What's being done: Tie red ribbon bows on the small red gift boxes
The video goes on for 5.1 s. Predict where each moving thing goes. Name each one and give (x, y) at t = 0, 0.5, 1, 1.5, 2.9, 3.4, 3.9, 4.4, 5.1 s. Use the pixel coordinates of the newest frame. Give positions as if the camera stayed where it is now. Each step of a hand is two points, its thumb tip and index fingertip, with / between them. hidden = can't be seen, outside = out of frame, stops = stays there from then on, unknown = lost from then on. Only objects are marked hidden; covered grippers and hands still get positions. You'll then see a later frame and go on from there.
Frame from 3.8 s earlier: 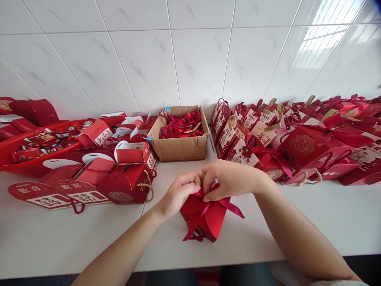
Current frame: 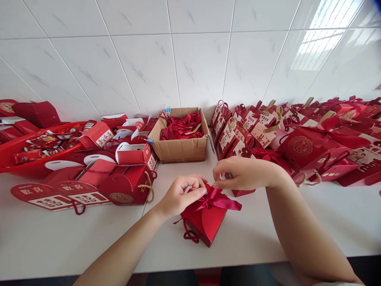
left hand: (206, 190)/(192, 199) (198, 178)/(191, 195) (198, 187)/(193, 192) (201, 184)/(202, 192) (204, 197)/(194, 204) (201, 191)/(194, 203) (198, 189)/(189, 198) (200, 191)/(187, 200) (199, 196)/(188, 196)
right hand: (216, 185)/(223, 188) (209, 194)/(208, 201) (203, 196)/(209, 199) (206, 197)/(211, 199) (210, 200)/(217, 205) (208, 204)/(216, 208) (210, 203)/(218, 206) (211, 204)/(221, 206) (209, 202)/(216, 204)

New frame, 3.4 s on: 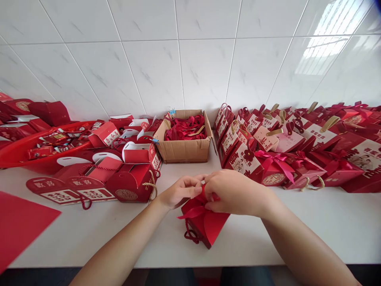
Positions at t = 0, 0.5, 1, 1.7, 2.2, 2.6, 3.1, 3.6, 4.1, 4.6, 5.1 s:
small red gift box with ribbon bow and gold emblem: (205, 220) (206, 218) (205, 219) (206, 217) (210, 216) (208, 209) (211, 205) (210, 188) stops
left hand: (204, 190)/(197, 201) (201, 187)/(192, 196) (203, 189)/(190, 198) (202, 194)/(191, 194) (198, 175)/(199, 190) (199, 173)/(204, 180) (203, 217)/(208, 169) (190, 176)/(194, 159) (196, 176)/(195, 177) (196, 190)/(192, 191) (195, 189)/(190, 189)
right hand: (210, 203)/(218, 207) (212, 202)/(220, 206) (213, 203)/(222, 205) (212, 201)/(218, 203) (200, 198)/(212, 197) (201, 189)/(205, 183) (205, 185)/(207, 188) (208, 166)/(210, 173) (209, 163)/(211, 167) (209, 165)/(214, 169) (208, 166)/(213, 170)

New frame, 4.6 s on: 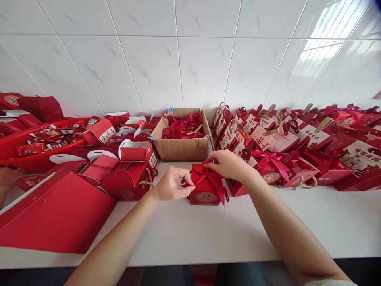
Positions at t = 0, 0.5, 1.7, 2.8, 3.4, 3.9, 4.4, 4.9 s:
left hand: (193, 188)/(189, 189) (192, 188)/(187, 187) (192, 177)/(181, 175) (185, 166)/(184, 168) (188, 168)/(196, 170) (195, 175)/(195, 179) (199, 176)/(203, 166) (200, 179)/(203, 159)
right hand: (207, 163)/(211, 168) (205, 165)/(211, 169) (227, 172)/(224, 171) (205, 164)/(203, 159) (201, 163)/(195, 159) (223, 158)/(219, 159) (229, 192)/(223, 175) (237, 200)/(229, 199)

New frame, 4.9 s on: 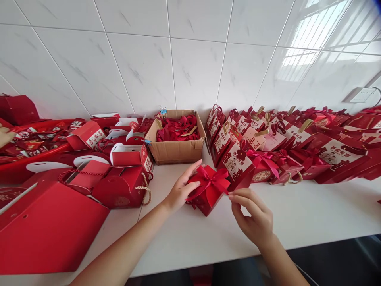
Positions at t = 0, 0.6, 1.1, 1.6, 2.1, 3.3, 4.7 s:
small red gift box with ribbon bow and gold emblem: (207, 191) (209, 198) (207, 203) (205, 209) (204, 210) (202, 211) (212, 217)
left hand: (199, 181)/(201, 161) (200, 184)/(206, 168) (202, 186)/(199, 186) (204, 187)/(202, 198) (205, 187)/(205, 198) (201, 179)/(197, 194) (204, 181)/(211, 186)
right hand: (236, 200)/(229, 199) (234, 183)/(224, 180) (216, 182)/(211, 185) (211, 193)/(205, 191) (211, 196)/(210, 197) (211, 198)/(212, 198) (242, 218)/(230, 200)

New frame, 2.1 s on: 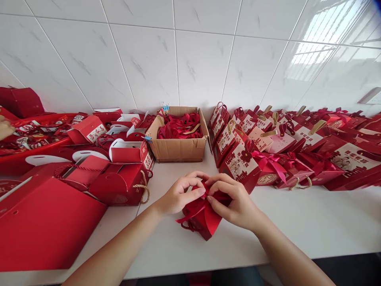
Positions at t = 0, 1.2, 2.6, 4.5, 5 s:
small red gift box with ribbon bow and gold emblem: (204, 214) (202, 214) (212, 220) hidden hidden
left hand: (206, 189)/(205, 201) (201, 180)/(197, 196) (205, 183)/(212, 188) (204, 182)/(211, 181) (204, 183)/(211, 181)
right hand: (212, 199)/(211, 201) (211, 200)/(213, 202) (245, 226)/(232, 204) unknown

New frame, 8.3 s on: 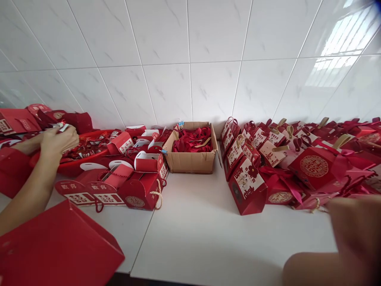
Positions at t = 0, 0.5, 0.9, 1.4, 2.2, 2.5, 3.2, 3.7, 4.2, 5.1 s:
red gift box with fold-over flap and window: hidden (190, 182) (202, 184) (193, 191) stops

